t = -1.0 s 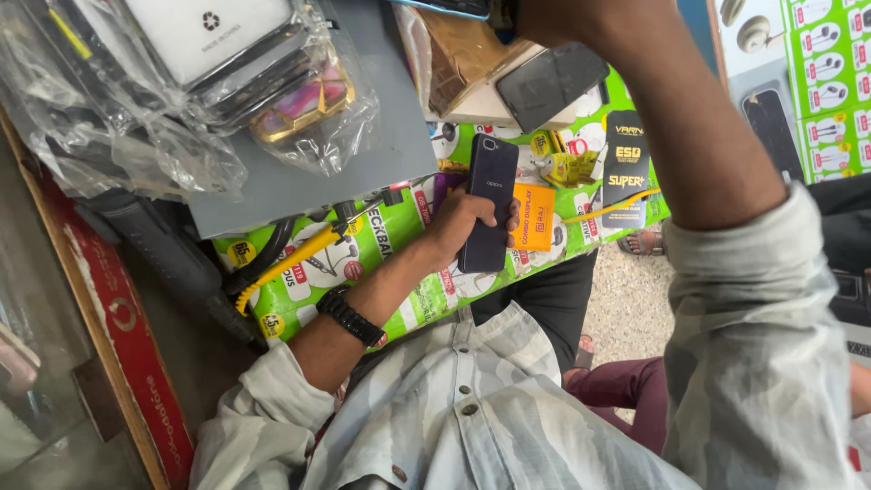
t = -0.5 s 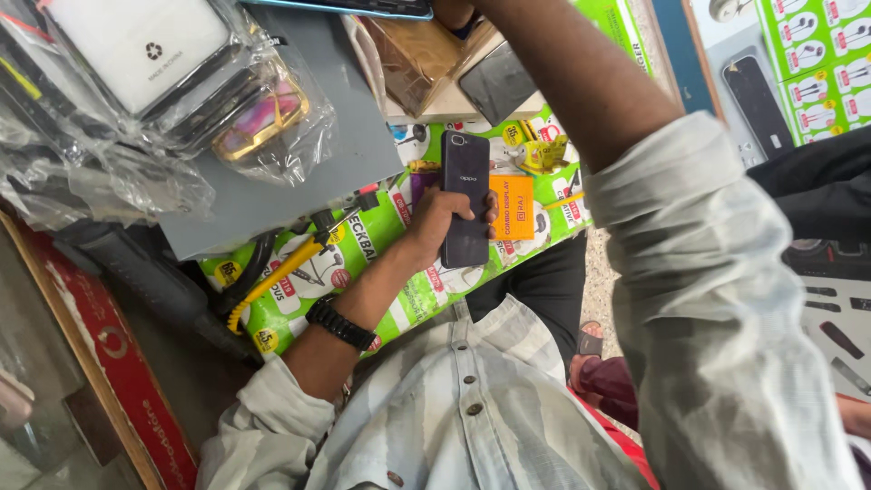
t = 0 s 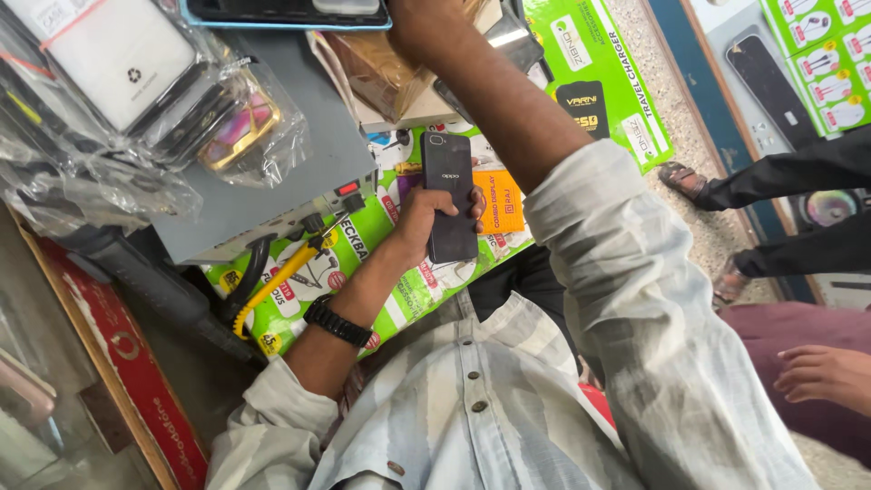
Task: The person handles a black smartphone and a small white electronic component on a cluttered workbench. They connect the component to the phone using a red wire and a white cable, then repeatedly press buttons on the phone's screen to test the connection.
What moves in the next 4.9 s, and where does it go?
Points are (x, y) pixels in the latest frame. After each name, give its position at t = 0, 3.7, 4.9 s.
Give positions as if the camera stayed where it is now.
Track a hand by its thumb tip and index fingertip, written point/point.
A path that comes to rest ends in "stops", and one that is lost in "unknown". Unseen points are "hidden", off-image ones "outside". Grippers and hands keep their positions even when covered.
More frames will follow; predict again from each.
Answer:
black Oppo smartphone: (449, 196) (406, 182) (416, 179)
left hand: (451, 207)/(476, 168) (419, 183)/(428, 166) (427, 181)/(449, 152)

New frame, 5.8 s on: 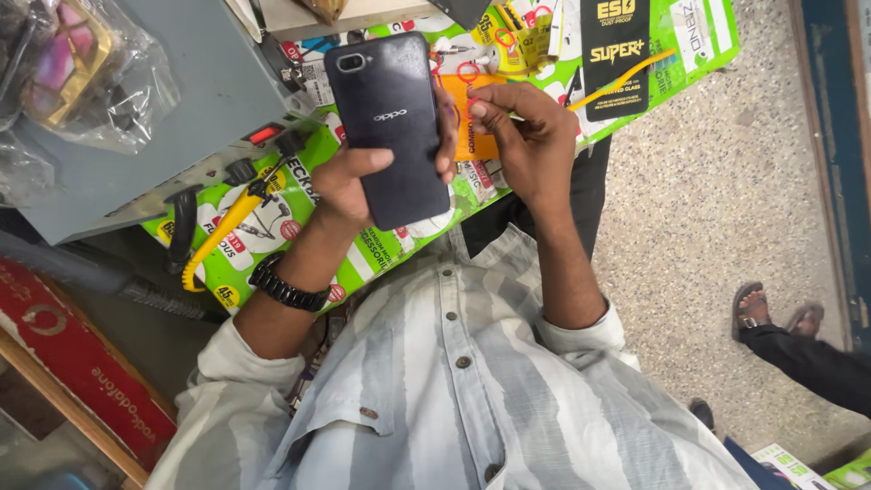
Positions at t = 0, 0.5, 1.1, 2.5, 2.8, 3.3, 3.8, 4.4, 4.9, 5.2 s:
black Oppo smartphone: (388, 131) (425, 152) (434, 167) (422, 176) (475, 139) (495, 162) (482, 109) (491, 175) (477, 193) (466, 156)
pink rubber band: (472, 98) (487, 101) (487, 117) (522, 181) (556, 153) (539, 162) (519, 100) (543, 183) (525, 192) (496, 139)
left hand: (387, 162)/(443, 98) (443, 182)/(477, 118) (458, 201)/(482, 129) (444, 195)/(432, 131) (454, 154)/(362, 81) (501, 196)/(513, 115) (489, 147)/(441, 62) (485, 191)/(492, 131) (478, 217)/(516, 163) (473, 197)/(459, 112)
right hand: (476, 108)/(478, 95) (496, 116)/(503, 102) (501, 133)/(491, 135) (494, 199)/(504, 154) (523, 162)/(534, 140) (560, 223)/(559, 193) (747, 221)/(693, 234) (584, 203)/(561, 98) (512, 194)/(524, 175) (534, 131)/(527, 118)

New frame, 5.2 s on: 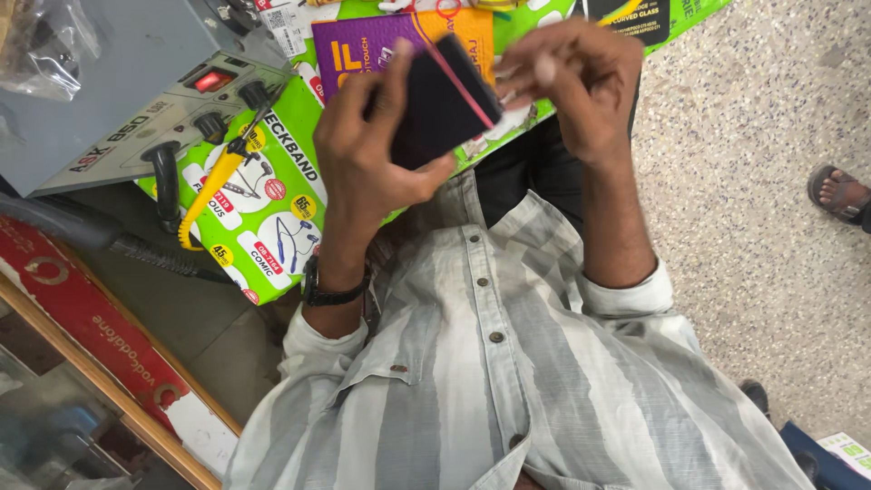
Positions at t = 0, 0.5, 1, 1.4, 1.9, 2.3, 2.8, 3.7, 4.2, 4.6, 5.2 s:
black Oppo smartphone: (429, 106) (356, 102) (384, 104) (388, 100) (382, 96) (371, 104) (358, 103) (347, 102) (422, 143) (469, 178) (408, 127)
pink rubber band: (460, 84) (334, 31) (363, 17) (385, 18) (384, 12) (350, 21) (335, 25) (322, 22) (426, 75) (502, 131) (405, 50)
pink rubber band: (448, 7) (449, 35) (450, 59) (455, 75) (458, 79) (457, 87) (440, 99) (445, 113) (564, 110) (468, 151) (529, 108)
left hand: (446, 154)/(408, 56) (288, 105)/(399, 83) (323, 112)/(386, 76) (341, 141)/(392, 89) (331, 137)/(394, 84) (360, 143)/(392, 60) (359, 166)/(403, 90) (330, 156)/(384, 101) (409, 179)/(459, 137) (464, 213)/(471, 211) (397, 165)/(440, 135)
right hand: (502, 72)/(496, 58) (454, 30)/(460, 27) (463, 63)/(464, 67) (469, 76)/(473, 78) (472, 79)/(475, 80) (470, 80)/(469, 82) (453, 91)/(451, 94) (493, 88)/(472, 104) (544, 163)/(525, 23) (473, 193)/(464, 141) (707, 96)/(615, 126)

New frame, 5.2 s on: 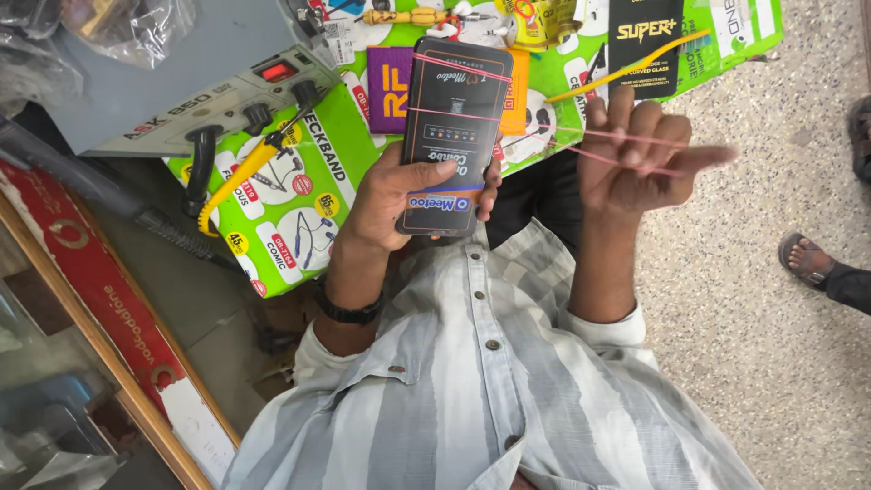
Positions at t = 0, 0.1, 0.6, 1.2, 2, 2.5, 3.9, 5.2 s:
black Oppo smartphone: (453, 136) (453, 132) (470, 161) (477, 208) (428, 124) (424, 84) (424, 84) (459, 110)
pink rubber band: (461, 67) (459, 61) (489, 112) (508, 190) (491, 110) (482, 73) (482, 73) (509, 112)
pink rubber band: (565, 133) (559, 124) (527, 146) (477, 213) (460, 118) (456, 76) (456, 76) (480, 111)
red charging cable with white plug: hidden hidden hidden hidden hidden (340, 372) (521, 225) (551, 123)
left hand: (449, 165)/(487, 145) (452, 163)/(490, 141) (474, 196)/(494, 188) (465, 242)/(469, 241) (345, 306)/(370, 314) (379, 300)/(372, 298) (355, 294)/(346, 298) (435, 153)/(446, 35)
right hand: (730, 141)/(646, 157) (722, 135)/(662, 144) (603, 129)/(558, 43) (493, 225)/(489, 198) (472, 116)/(479, 100) (447, 156)/(450, 138) (688, 120)/(700, 102) (560, 118)/(557, 116)

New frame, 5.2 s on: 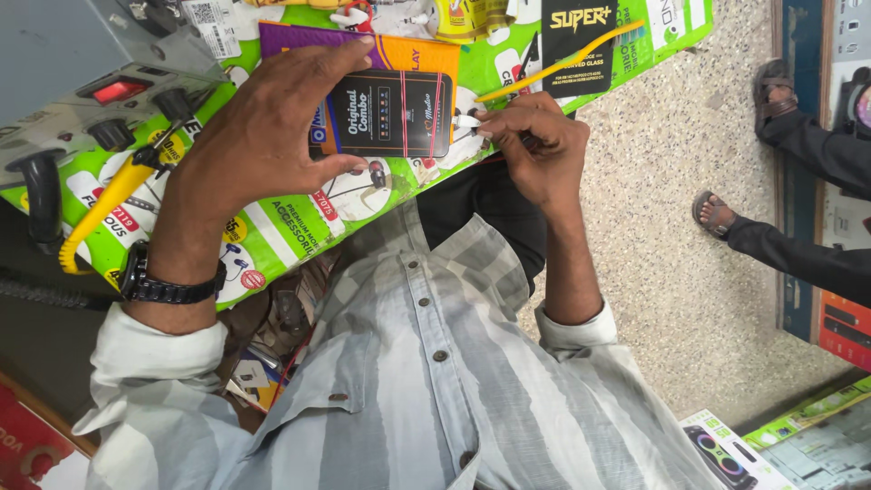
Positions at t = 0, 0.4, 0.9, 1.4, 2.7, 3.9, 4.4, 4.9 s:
red charging cable with white plug: (479, 125) (481, 125) (482, 125) (479, 126) (507, 167) stops
yellow toothbrush: (565, 63) (565, 63) (565, 63) (565, 63) (565, 63) (565, 63) (565, 63) (568, 102)
left hand: (359, 173)/(361, 43) (359, 173)/(363, 40) (360, 174)/(364, 45) (360, 176)/(362, 47) (349, 183)/(365, 71) (346, 163)/(358, 45) (345, 162)/(350, 36) (345, 166)/(343, 26)
right hand: (490, 126)/(487, 125) (487, 125)/(487, 125) (492, 130)/(490, 131) (490, 131)/(494, 137) (448, 151)/(472, 99) (401, 153)/(433, 105) (423, 158)/(459, 107) (592, 125)/(601, 133)

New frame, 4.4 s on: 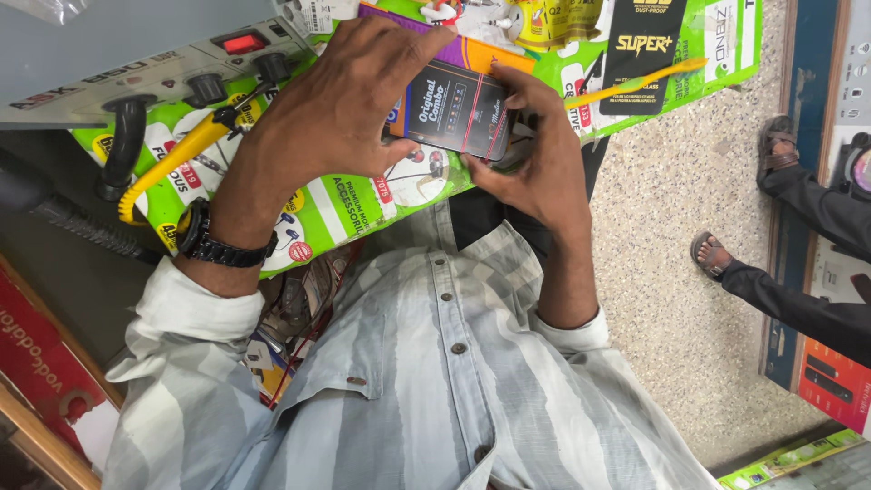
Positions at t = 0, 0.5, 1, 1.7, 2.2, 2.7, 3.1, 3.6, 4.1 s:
black Oppo smartphone: (444, 108) (451, 112) (452, 115) (443, 130) (449, 133) (451, 135) (456, 162) (466, 175) (469, 173)
pink rubber band: (497, 120) (504, 126) (504, 129) (496, 145) (501, 148) (505, 152) (515, 179) (522, 191) (523, 181)
pink rubber band: (472, 113) (475, 119) (475, 121) (467, 137) (473, 140) (474, 143) (482, 170) (490, 182) (491, 176)
yellow toothbrush: (629, 87) (615, 124) (587, 169) (624, 41) outside stops
left hand: (408, 152)/(449, 30) (407, 156)/(446, 19) (407, 160)/(443, 22) (405, 171)/(427, 31) (410, 179)/(432, 23) (410, 188)/(432, 7) (412, 211)/(447, 23) (424, 221)/(470, 51) (436, 223)/(459, 81)
right hand: (477, 159)/(524, 113) (636, 148)/(643, 158) (689, 133)/(684, 125) (642, 68)/(661, 65) (429, 236)/(429, 239) (507, 271)/(517, 271) (798, 441)/(809, 417) (804, 452)/(785, 440) (726, 365)/(704, 383)

